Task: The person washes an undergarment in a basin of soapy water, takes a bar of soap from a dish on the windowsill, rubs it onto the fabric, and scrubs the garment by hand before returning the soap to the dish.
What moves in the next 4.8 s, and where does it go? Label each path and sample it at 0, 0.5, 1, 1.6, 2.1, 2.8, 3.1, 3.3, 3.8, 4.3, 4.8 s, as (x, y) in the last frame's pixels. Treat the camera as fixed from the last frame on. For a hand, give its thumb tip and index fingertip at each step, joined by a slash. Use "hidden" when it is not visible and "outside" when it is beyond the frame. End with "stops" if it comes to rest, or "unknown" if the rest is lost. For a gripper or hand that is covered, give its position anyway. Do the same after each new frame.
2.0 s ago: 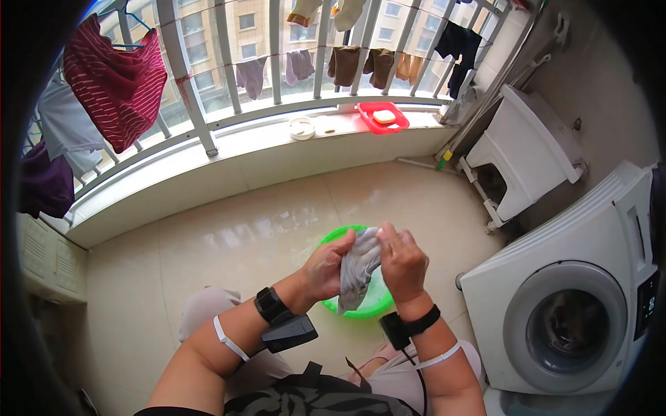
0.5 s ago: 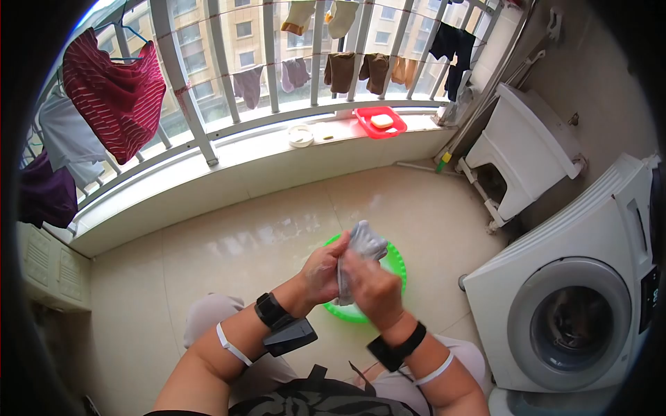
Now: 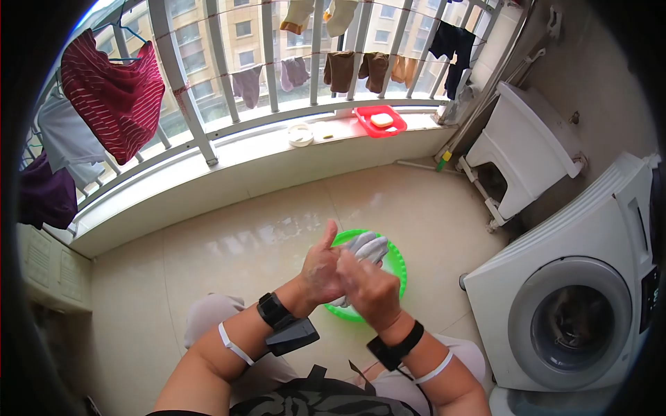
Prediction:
gray underwear: (365, 250) (373, 273) (370, 261) (377, 264) (348, 235) (356, 256) (366, 256) (386, 262) (367, 257) (372, 255) (346, 238)
thin pale yellow soap bar: hidden (405, 225) (428, 238) (453, 234) (403, 256) (391, 252) (419, 241) (430, 239) (419, 245) (449, 233) (370, 267)
left hand: (336, 221)/(378, 237) (337, 216)/(384, 230) (363, 256)/(368, 231) (366, 253)/(377, 244) (352, 229)/(355, 216) (367, 243)/(370, 231) (349, 229)/(348, 228) (353, 241)/(355, 241) (359, 233)/(375, 229) (346, 220)/(355, 227) (330, 203)/(344, 202)
right hand: (346, 269)/(347, 255) (400, 225)/(405, 217) (413, 237)/(415, 251) (437, 226)/(428, 229) (382, 253)/(375, 256) (376, 249)/(372, 252) (403, 238)/(396, 240) (418, 234)/(410, 235) (402, 242)/(396, 233) (436, 230)/(431, 226) (357, 269)/(361, 268)

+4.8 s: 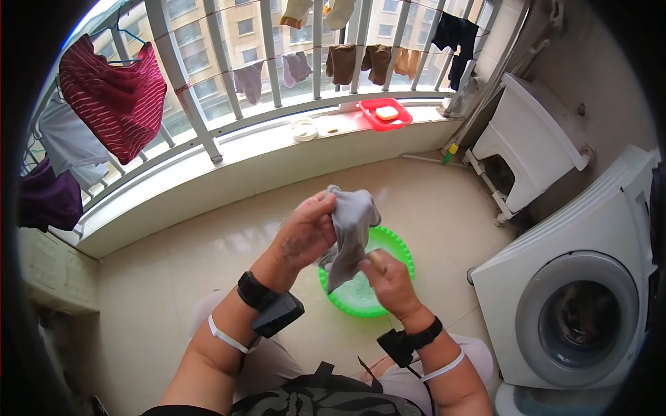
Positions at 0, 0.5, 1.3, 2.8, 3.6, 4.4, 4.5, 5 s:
gray underwear: (350, 232) (399, 264) (352, 250) (357, 248) (344, 262) (354, 257) (353, 247) (353, 262)
thin pale yellow soap bar: (375, 261) (443, 220) (384, 241) (415, 243) (369, 256) (331, 296) (339, 273) (389, 266)
left hand: (332, 196)/(346, 196) (377, 270)/(378, 259) (362, 230)/(353, 237) (393, 268)/(398, 238) (364, 223)/(388, 237) (359, 225)/(387, 232) (354, 220)/(388, 222) (382, 270)/(389, 246)
right hand: (362, 264)/(366, 263) (431, 216)/(429, 227) (367, 248)/(372, 244) (401, 249)/(396, 247) (355, 268)/(363, 258) (322, 304)/(322, 301) (333, 285)/(328, 270) (378, 236)/(383, 218)

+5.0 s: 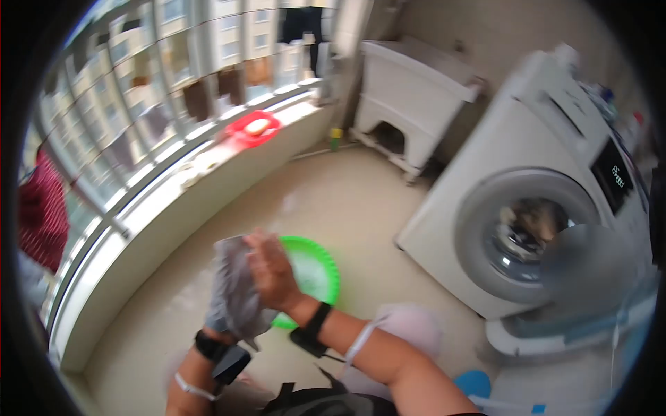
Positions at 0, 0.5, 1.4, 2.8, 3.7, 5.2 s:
gray underwear: (236, 289) (245, 279) (246, 304) (248, 309) (240, 304) (251, 300)
thin pale yellow soap bar: (271, 279) (309, 259) hidden hidden hidden (281, 272)
left hand: (263, 286)/(266, 261) (233, 239)/(261, 226) (247, 251)/(269, 248) (243, 260)/(277, 253) (225, 255)/(267, 249) (228, 253)/(280, 253)
right hand: (253, 256)/(251, 237) (297, 224)/(294, 217) (251, 270)/(254, 255) (268, 245)/(268, 225) (253, 259)/(250, 239) (280, 239)/(276, 241)

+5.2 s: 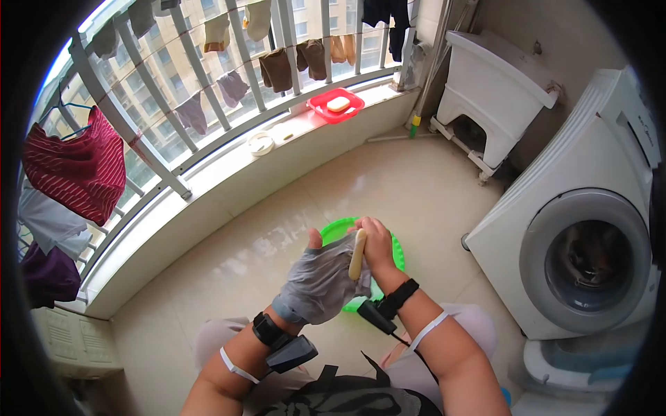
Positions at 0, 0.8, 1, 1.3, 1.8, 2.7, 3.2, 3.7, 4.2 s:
gray underwear: (323, 279) (320, 272) (309, 268) (309, 274) (310, 264) (298, 272) (313, 280) (302, 275) (313, 284)
thin pale yellow soap bar: (357, 254) (397, 216) (355, 225) (347, 233) hidden hidden hidden hidden hidden
left hand: (311, 227)/(366, 235) (299, 222)/(349, 233) (301, 219)/(349, 226) (337, 251)/(355, 247) (348, 266)/(353, 239) (296, 226)/(338, 228) (302, 230)/(350, 238) (298, 227)/(342, 227) (307, 237)/(343, 233)
right hand: (362, 219)/(357, 221) (383, 214)/(383, 212) (344, 230)/(349, 224) (339, 240)/(341, 237) (359, 218)/(347, 219) (326, 248)/(325, 223) (350, 230)/(346, 212) (319, 255)/(317, 232) (333, 242)/(330, 220)

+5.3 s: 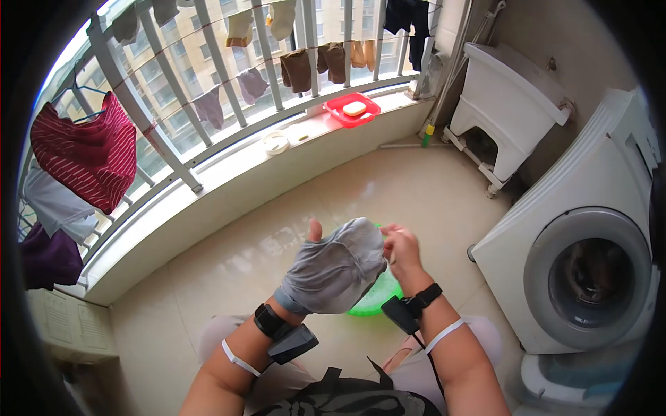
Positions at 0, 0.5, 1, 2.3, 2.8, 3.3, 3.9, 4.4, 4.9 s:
gray underwear: (333, 270) (326, 264) (376, 247) (386, 292) (374, 248) (374, 232) (373, 237) (367, 234) (354, 252)
thin pale yellow soap bar: hidden (404, 212) (471, 184) hidden hidden hidden hidden hidden hidden
left hand: (315, 218)/(368, 227) (326, 234)/(358, 223) (334, 281)/(344, 279) (342, 245)/(355, 245) (362, 220)/(382, 230) (384, 240)/(375, 233) (381, 239)/(377, 238) (375, 239)/(369, 233) (361, 238)/(359, 232)
right hand: (385, 229)/(383, 227) (392, 214)/(400, 221) (453, 179)/(450, 177) (339, 267)/(340, 246) (385, 233)/(377, 230) (393, 225)/(384, 216) (388, 227)/(376, 226) (385, 240)/(373, 236) (367, 240)/(364, 230)

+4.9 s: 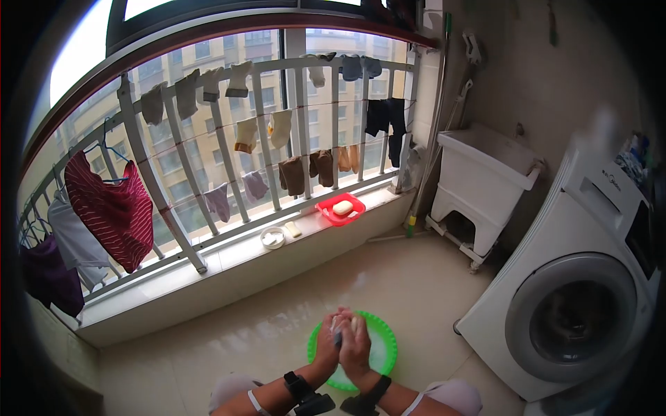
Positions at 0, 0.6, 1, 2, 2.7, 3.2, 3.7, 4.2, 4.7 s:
gray underwear: (337, 333) (341, 342) (352, 341) (329, 319) (349, 325) (351, 328) (346, 322) (342, 319) (342, 332)
thin pale yellow soap bar: hidden (361, 319) (381, 310) hidden hidden hidden hidden hidden hidden
left hand: (343, 322)/(342, 317) (347, 331)/(350, 331) (342, 319)/(348, 319) (340, 323)/(341, 328) (352, 322)/(356, 325) (351, 322)/(355, 326) (343, 316)/(334, 311) (353, 333)/(348, 325) (355, 344)/(354, 337)
right hand: (346, 324)/(345, 316) (350, 318)/(349, 312) (366, 311)/(365, 310) (335, 330)/(337, 317) (363, 319)/(353, 317) (361, 326)/(353, 321) (363, 321)/(355, 313) (347, 328)/(350, 313) (347, 327)/(345, 313)

